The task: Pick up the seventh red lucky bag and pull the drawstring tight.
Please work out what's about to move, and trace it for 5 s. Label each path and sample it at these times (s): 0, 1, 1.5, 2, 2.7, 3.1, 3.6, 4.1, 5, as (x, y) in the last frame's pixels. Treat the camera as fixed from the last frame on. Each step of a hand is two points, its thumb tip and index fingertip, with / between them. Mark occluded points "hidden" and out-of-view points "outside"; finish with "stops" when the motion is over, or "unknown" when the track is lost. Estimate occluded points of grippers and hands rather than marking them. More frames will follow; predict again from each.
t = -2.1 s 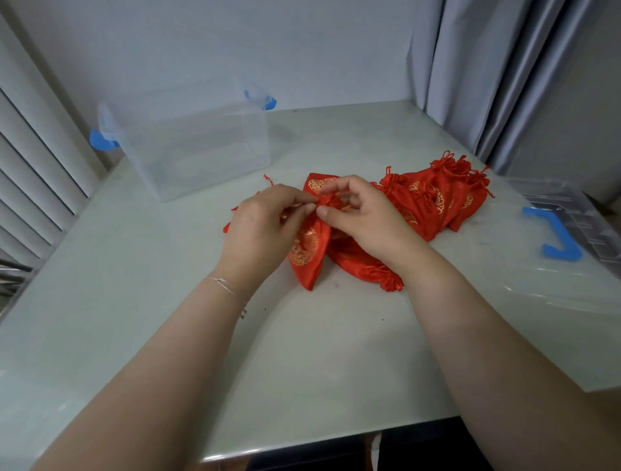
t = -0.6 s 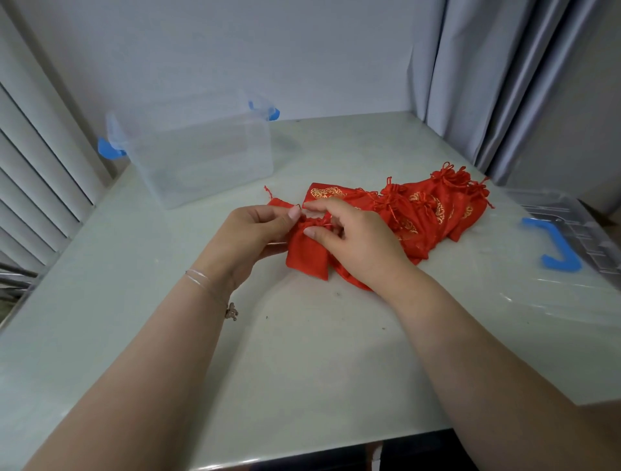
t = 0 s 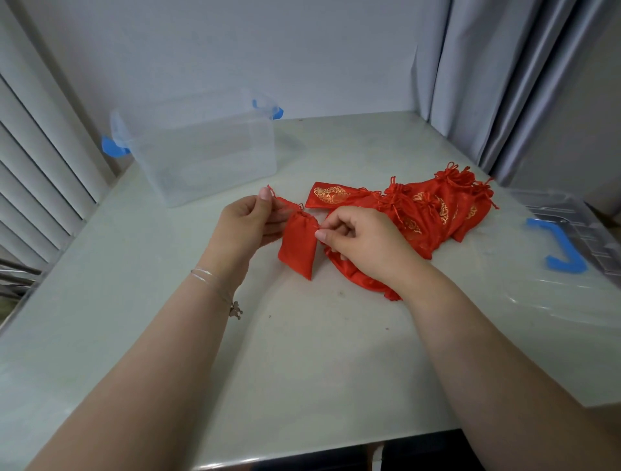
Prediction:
red drawstring lucky bag: (300, 245) (281, 241) (288, 256) (275, 243) (310, 256) (317, 255) (309, 274) (309, 234) (334, 263)
left hand: (267, 187)/(286, 208) (252, 175)/(269, 188) (259, 177)/(280, 192) (215, 200)/(224, 192) (261, 179)/(276, 188) (327, 193)/(319, 169) (334, 229)/(334, 232) (328, 239)/(319, 228) (319, 223)/(320, 216)
right hand: (317, 233)/(320, 236) (317, 227)/(322, 241) (327, 214)/(339, 231) (330, 227)/(338, 240) (303, 214)/(314, 208) (314, 212)/(326, 230) (352, 180)/(337, 195) (365, 178)/(357, 188) (326, 212)/(314, 221)

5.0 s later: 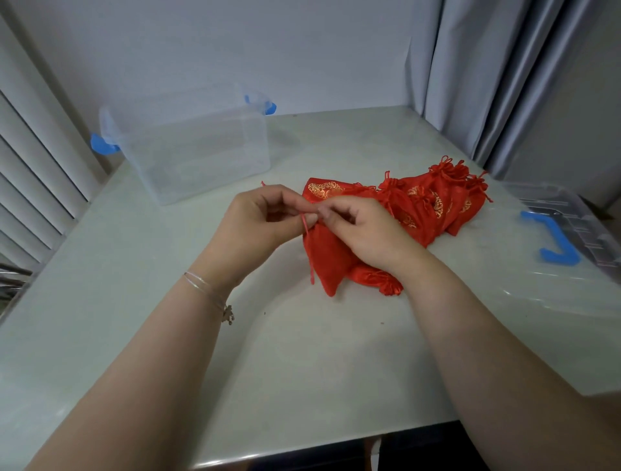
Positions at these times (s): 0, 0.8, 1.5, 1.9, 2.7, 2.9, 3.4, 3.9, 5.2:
red drawstring lucky bag: (328, 258) (321, 257) (318, 251) (317, 245) (301, 258) (302, 258) (300, 270) (299, 240) (328, 245)
left hand: (312, 219)/(314, 211) (291, 228)/(303, 216) (308, 212)/(317, 207) (299, 204)/(309, 214) (296, 202)/(291, 225) (298, 225)/(306, 235) (305, 261)/(301, 255) (292, 210)/(294, 205) (300, 217)/(306, 202)
right hand: (320, 208)/(308, 217) (305, 223)/(309, 233) (324, 216)/(322, 215) (336, 209)/(334, 212) (302, 226)/(302, 228) (303, 225)/(301, 225) (294, 246)/(288, 217) (313, 202)/(310, 203) (311, 208)/(315, 219)

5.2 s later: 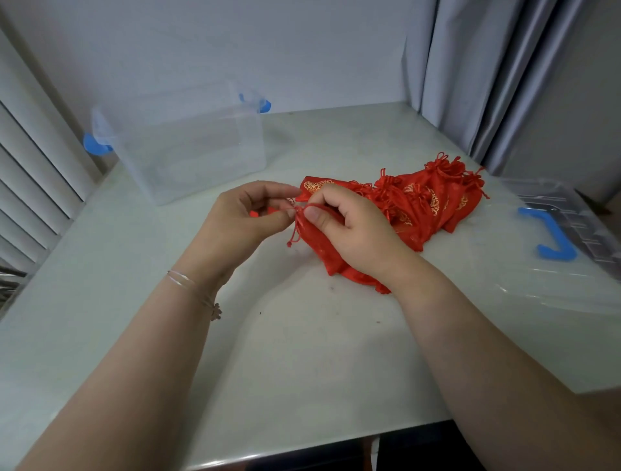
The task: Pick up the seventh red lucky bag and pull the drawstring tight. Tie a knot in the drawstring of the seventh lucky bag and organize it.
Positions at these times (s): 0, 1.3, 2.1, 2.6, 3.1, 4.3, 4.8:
red drawstring lucky bag: (321, 244) (311, 251) (324, 240) (317, 254) stops
red drawstring lucky bag: hidden hidden (266, 212) (280, 191) (290, 231) (264, 231) (284, 285)
left hand: (293, 216)/(300, 200) (299, 211)/(291, 212) (256, 216)/(250, 196) (261, 208)/(276, 184) (284, 182)/(287, 230) (215, 173)/(221, 175) (314, 212)/(317, 233)
right hand: (305, 207)/(309, 218) (321, 219)/(322, 225) (335, 207)/(340, 189) (334, 171)/(340, 159) (301, 213)/(297, 207) (325, 183)/(322, 202) (319, 181)/(320, 199)

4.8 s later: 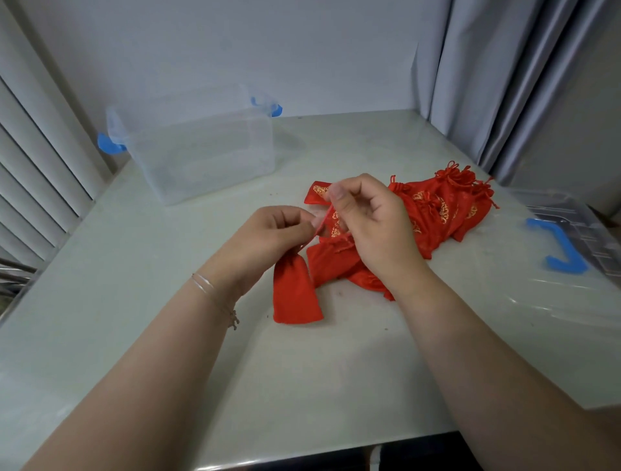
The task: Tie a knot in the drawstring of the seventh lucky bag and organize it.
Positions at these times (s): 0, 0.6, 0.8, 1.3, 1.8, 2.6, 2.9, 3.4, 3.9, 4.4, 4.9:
red drawstring lucky bag: (295, 289) (306, 291) (306, 292) (311, 295) (313, 263) (311, 251) (313, 252) (313, 244) (298, 261) (311, 266) (292, 249)
left hand: (326, 217)/(328, 238) (312, 217)/(319, 246) (315, 217)/(318, 248) (313, 220)/(323, 248) (308, 228)/(307, 214) (308, 215)/(310, 200) (312, 209)/(321, 203) (286, 182)/(287, 191) (283, 180)/(284, 189) (302, 207)/(289, 228) (286, 209)/(286, 203)
right hand: (332, 187)/(332, 204) (317, 202)/(330, 191) (333, 200)/(332, 192) (348, 181)/(347, 192) (360, 171)/(352, 188) (317, 212)/(319, 221) (318, 218)/(313, 217) (325, 219)/(322, 222) (313, 241)/(312, 246) (311, 226)/(312, 232) (311, 217)/(306, 220)

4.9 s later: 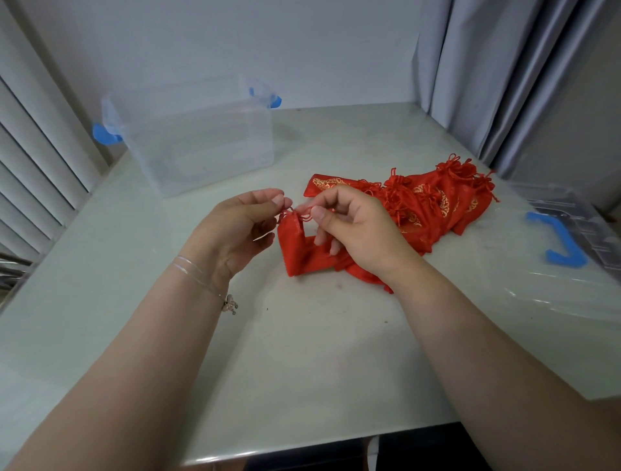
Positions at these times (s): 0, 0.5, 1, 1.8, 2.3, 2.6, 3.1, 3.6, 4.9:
red drawstring lucky bag: (291, 242) (286, 223) (308, 249) (315, 252) (315, 251) (312, 254) (322, 258) (313, 251) (324, 245)
left hand: (285, 201)/(286, 195) (280, 177)/(281, 175) (315, 234)/(320, 225) (307, 203)/(323, 200) (306, 200)/(321, 193) (310, 202)/(324, 199) (318, 207)/(326, 216) (323, 214)/(328, 211) (307, 214)/(310, 207)
right hand: (311, 210)/(306, 212) (316, 206)/(316, 209) (307, 214)/(305, 214) (315, 208)/(316, 212) (315, 204)/(303, 196) (321, 199)/(298, 211) (320, 196)/(334, 217) (327, 188)/(322, 199) (314, 209)/(303, 218)

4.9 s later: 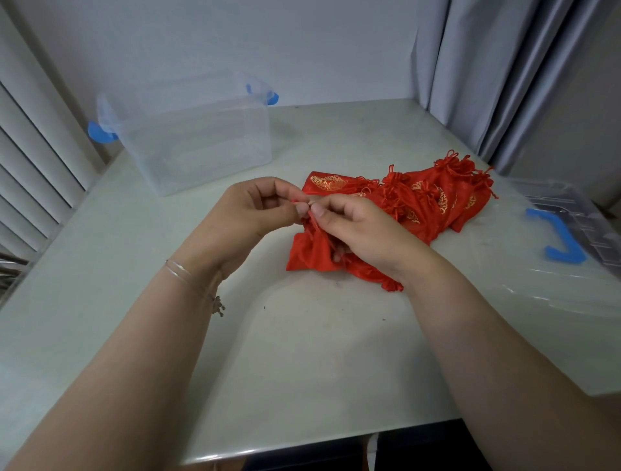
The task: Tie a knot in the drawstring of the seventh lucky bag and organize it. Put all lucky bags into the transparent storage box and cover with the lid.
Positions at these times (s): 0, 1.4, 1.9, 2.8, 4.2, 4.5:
transparent storage box with blue latches: (190, 133) (190, 133) (190, 133) (190, 122) (230, 146) (237, 147)
bunch of red lucky bags: (356, 264) (356, 264) (356, 264) (352, 230) (255, 151) (266, 181)
left hand: (304, 211)/(306, 204) (308, 206)/(309, 206) (303, 202)/(297, 206) (205, 133)/(190, 105) (230, 152)/(230, 143) (238, 146)/(233, 139)
right hand: (310, 207)/(300, 215) (329, 214)/(323, 216) (317, 201)/(322, 196) (318, 246)/(347, 182) (237, 139)/(250, 90) (346, 74)/(348, 54)

